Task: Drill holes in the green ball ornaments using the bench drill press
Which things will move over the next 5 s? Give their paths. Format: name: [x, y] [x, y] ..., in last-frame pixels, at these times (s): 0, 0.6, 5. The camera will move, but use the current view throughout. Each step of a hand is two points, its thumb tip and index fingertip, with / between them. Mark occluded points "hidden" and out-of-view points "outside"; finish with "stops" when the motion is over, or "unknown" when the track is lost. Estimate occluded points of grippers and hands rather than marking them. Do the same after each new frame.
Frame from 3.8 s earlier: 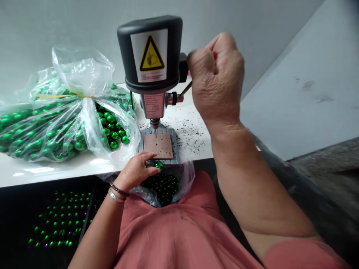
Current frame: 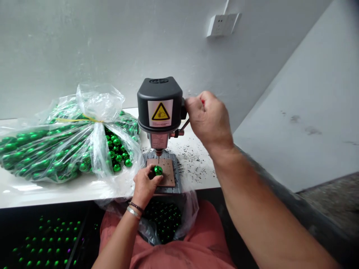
drill press feed lever with red knob: [199, 106] [190, 104] [194, 102]
green ball ornament: [158, 171] [148, 193] hidden
left hand: [160, 176]/[158, 168] [152, 202]/[147, 184] [172, 215]/[176, 210]
right hand: [190, 97]/[197, 111] [185, 87]/[184, 104] [175, 229]/[165, 206]

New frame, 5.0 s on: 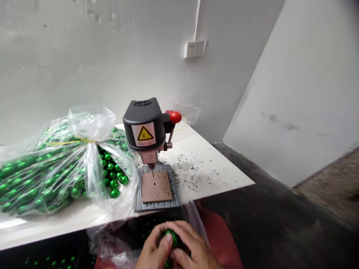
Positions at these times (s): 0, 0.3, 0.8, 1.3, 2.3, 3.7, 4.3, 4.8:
drill press feed lever with red knob: [174, 120] [174, 120] [174, 120] [174, 120] [174, 120] [188, 158] [186, 137] [185, 136]
green ball ornament: [171, 238] [169, 230] [149, 188] [151, 182] [154, 184] [155, 184] hidden hidden
left hand: [170, 235]/[175, 229] [173, 239]/[172, 221] [153, 192]/[152, 188] [154, 183]/[152, 180] [156, 185]/[153, 183] [156, 186]/[153, 182] [152, 196]/[149, 198] [153, 197]/[148, 183]
right hand: [176, 251]/[163, 226] [174, 242]/[163, 220] [171, 208]/[165, 195] [182, 213]/[175, 209] [171, 85]/[171, 107] [180, 152]/[174, 145] [178, 133]/[173, 133] [177, 133]/[173, 134]

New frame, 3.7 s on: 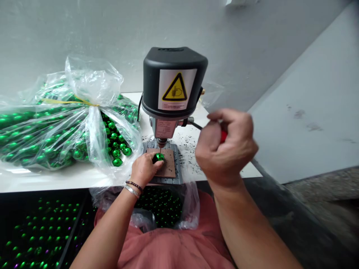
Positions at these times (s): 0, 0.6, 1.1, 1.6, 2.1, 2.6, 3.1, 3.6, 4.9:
drill press feed lever with red knob: [220, 135] [227, 105] [225, 105] [226, 81] [227, 101] [213, 147] [206, 151] [223, 105] [226, 110]
green ball ornament: hidden hidden [153, 166] [156, 157] [160, 158] [160, 158] [160, 158] [157, 164] hidden
left hand: [161, 161]/[157, 156] [158, 170]/[154, 172] [158, 171]/[153, 157] [160, 159]/[159, 155] [164, 161]/[162, 155] [163, 161]/[161, 155] [163, 161]/[159, 154] [161, 171]/[160, 163] [148, 157]/[147, 152]
right hand: [212, 125]/[206, 115] [217, 97]/[209, 97] [217, 97]/[208, 99] [219, 73]/[212, 81] [224, 90]/[206, 95] [206, 139]/[200, 126] [201, 148]/[196, 136] [221, 85]/[204, 87] [224, 90]/[209, 98]

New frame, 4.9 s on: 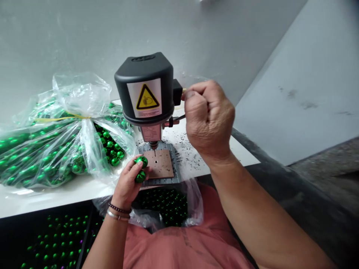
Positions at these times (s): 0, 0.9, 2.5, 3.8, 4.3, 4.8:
drill press feed lever with red knob: [201, 109] [204, 111] [197, 147] [197, 90] [201, 89] [202, 88]
green ball ornament: [142, 162] [150, 161] [156, 159] hidden hidden hidden
green ball ornament: [140, 176] hidden hidden [140, 168] [153, 162] [150, 158]
left hand: [142, 162]/[142, 156] [152, 165]/[148, 154] [158, 164]/[156, 162] [139, 155]/[142, 161] [156, 164]/[153, 158] [153, 160]/[149, 156]
right hand: [193, 92]/[183, 100] [192, 94]/[187, 104] [188, 140]/[177, 130] [186, 75]/[173, 85] [190, 74]/[176, 88] [191, 72]/[179, 91]

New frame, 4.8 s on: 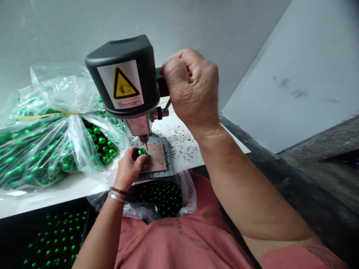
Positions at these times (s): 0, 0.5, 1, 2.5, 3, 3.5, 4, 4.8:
drill press feed lever with red knob: [186, 75] [187, 77] [189, 112] hidden hidden hidden [181, 75] [184, 73]
green ball ornament: [142, 153] [147, 155] [149, 154] [144, 162] hidden hidden hidden hidden
open clear plastic bag of green balls: [154, 198] [154, 198] [154, 198] [154, 198] [154, 198] [147, 209] [155, 201] [155, 201]
left hand: [145, 155]/[142, 151] [150, 158]/[148, 150] [152, 158]/[153, 149] [147, 168]/[146, 157] [151, 222]/[157, 205] [103, 256]/[106, 254] [110, 154]/[111, 148] [131, 158]/[134, 151]
right hand: [172, 56]/[162, 79] [173, 59]/[165, 81] [172, 100]/[161, 101] unknown

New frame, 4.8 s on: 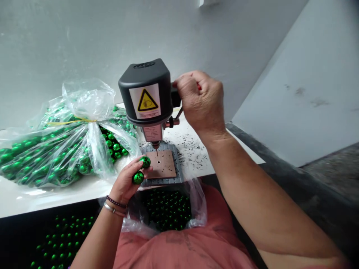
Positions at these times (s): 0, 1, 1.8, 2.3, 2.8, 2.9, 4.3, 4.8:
drill press feed lever with red knob: [195, 90] [191, 81] [188, 79] [201, 125] [196, 148] [194, 150] [198, 96] [200, 97]
green ball ornament: [145, 162] [153, 160] [159, 160] [159, 160] [158, 161] [158, 160] hidden hidden
green ball ornament: [138, 178] hidden hidden hidden hidden hidden [150, 161] [157, 161]
left hand: [143, 163]/[146, 156] [158, 161]/[155, 156] [162, 164]/[157, 155] [162, 164]/[159, 155] [162, 164]/[159, 155] [162, 164]/[159, 155] [155, 164]/[151, 155] [161, 164]/[157, 155]
right hand: [183, 77]/[173, 88] [181, 71]/[185, 89] [182, 65]/[176, 85] [191, 112]/[178, 104] [187, 139]/[178, 128] [186, 145]/[176, 135] [185, 83]/[175, 92] [186, 84]/[175, 94]

